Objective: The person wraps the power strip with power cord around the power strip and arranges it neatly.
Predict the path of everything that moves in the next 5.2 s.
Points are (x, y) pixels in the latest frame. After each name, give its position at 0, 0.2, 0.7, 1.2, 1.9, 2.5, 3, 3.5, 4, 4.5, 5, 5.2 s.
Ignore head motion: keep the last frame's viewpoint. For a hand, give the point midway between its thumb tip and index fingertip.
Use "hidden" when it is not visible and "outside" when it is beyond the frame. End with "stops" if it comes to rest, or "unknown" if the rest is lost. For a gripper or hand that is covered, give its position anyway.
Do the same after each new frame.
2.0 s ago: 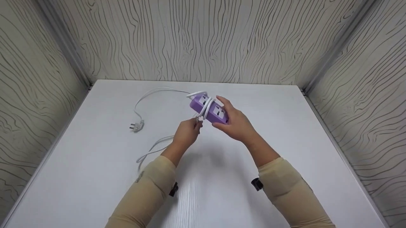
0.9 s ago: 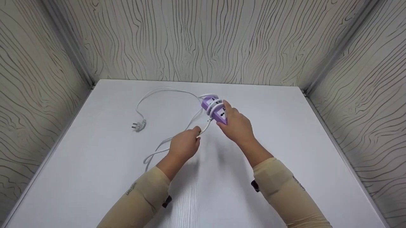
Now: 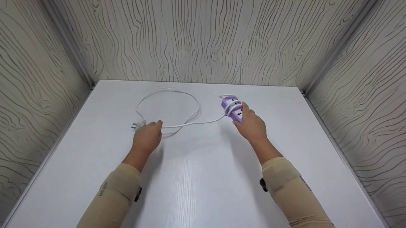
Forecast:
purple power strip with white cord: (233, 108) (233, 109) (238, 110) (239, 112) (225, 114) (219, 114) (209, 114) (215, 109) (226, 107) (224, 111) (220, 115) (219, 115)
left hand: (165, 133) (156, 128) (139, 118) (134, 107) (167, 136) (201, 129) (214, 123) (215, 127) (223, 141) (215, 137) (206, 139) (203, 137)
right hand: (244, 117) (245, 118) (250, 119) (250, 122) (236, 123) (230, 123) (221, 123) (226, 118) (236, 118) (235, 121) (232, 124) (231, 124)

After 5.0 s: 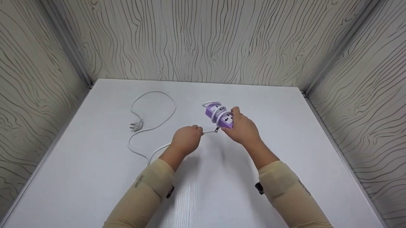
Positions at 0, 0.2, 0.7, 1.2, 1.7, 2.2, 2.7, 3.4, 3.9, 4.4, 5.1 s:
purple power strip with white cord: (219, 116) (219, 115) (218, 117) (217, 118) (216, 118) (220, 120) (216, 127) (213, 141) stops
left hand: (205, 139) (203, 138) (203, 137) (204, 139) (206, 142) (212, 150) (210, 144) (210, 134) (209, 131) (211, 129) (210, 126)
right hand: (232, 124) (231, 125) (228, 124) (227, 125) (226, 125) (230, 128) (227, 135) (223, 146) (224, 148) (222, 151) (220, 148)

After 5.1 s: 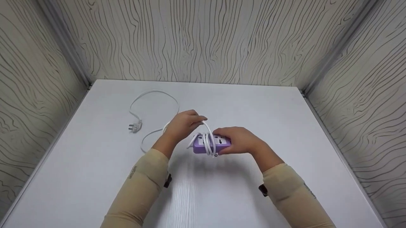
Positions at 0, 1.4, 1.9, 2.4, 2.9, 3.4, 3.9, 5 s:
purple power strip with white cord: (211, 144) (207, 129) (205, 124) (199, 129) (204, 118) (211, 111) (213, 114) (217, 118)
left hand: (209, 127) (206, 129) (206, 134) (202, 126) (208, 143) (203, 150) (200, 154) (196, 147)
right hand: (219, 149) (215, 137) (212, 131) (207, 135) (214, 128) (222, 122) (224, 122) (228, 127)

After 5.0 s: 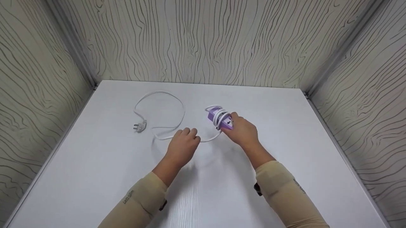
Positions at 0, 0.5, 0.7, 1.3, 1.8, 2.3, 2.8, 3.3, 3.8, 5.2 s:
purple power strip with white cord: (221, 118) (223, 116) (230, 118) (226, 124) (218, 131) (211, 141) (207, 149) (204, 154) (203, 143) (216, 110)
left hand: (200, 147) (199, 143) (199, 143) (206, 141) (207, 129) (210, 122) (207, 118) (202, 119) (198, 119) (182, 127)
right hand: (232, 128) (235, 126) (240, 127) (238, 133) (229, 138) (223, 146) (219, 152) (216, 156) (214, 147) (227, 118)

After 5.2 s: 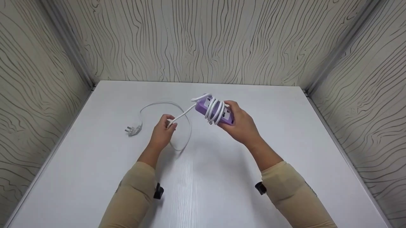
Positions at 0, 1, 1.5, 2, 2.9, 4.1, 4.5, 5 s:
purple power strip with white cord: (214, 110) (240, 107) (264, 106) (257, 109) (225, 115) (207, 123) (208, 118) (214, 113)
left hand: (180, 127) (150, 121) (131, 116) (149, 128) (196, 135) (207, 128) (212, 133) (217, 139)
right hand: (225, 118) (251, 117) (273, 117) (267, 119) (236, 123) (216, 131) (218, 128) (225, 125)

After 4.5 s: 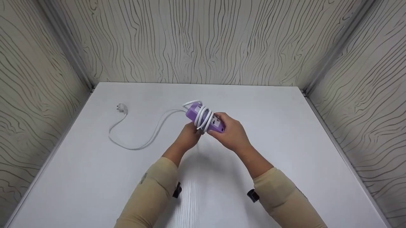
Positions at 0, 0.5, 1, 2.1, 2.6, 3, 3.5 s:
purple power strip with white cord: (206, 118) (211, 113) (225, 112) (217, 130) (211, 144) (206, 153) (200, 158)
left hand: (209, 133) (215, 139) (217, 153) (213, 140) (211, 134) (206, 133) (206, 132)
right hand: (216, 128) (223, 125) (236, 123) (228, 138) (222, 148) (218, 153) (213, 159)

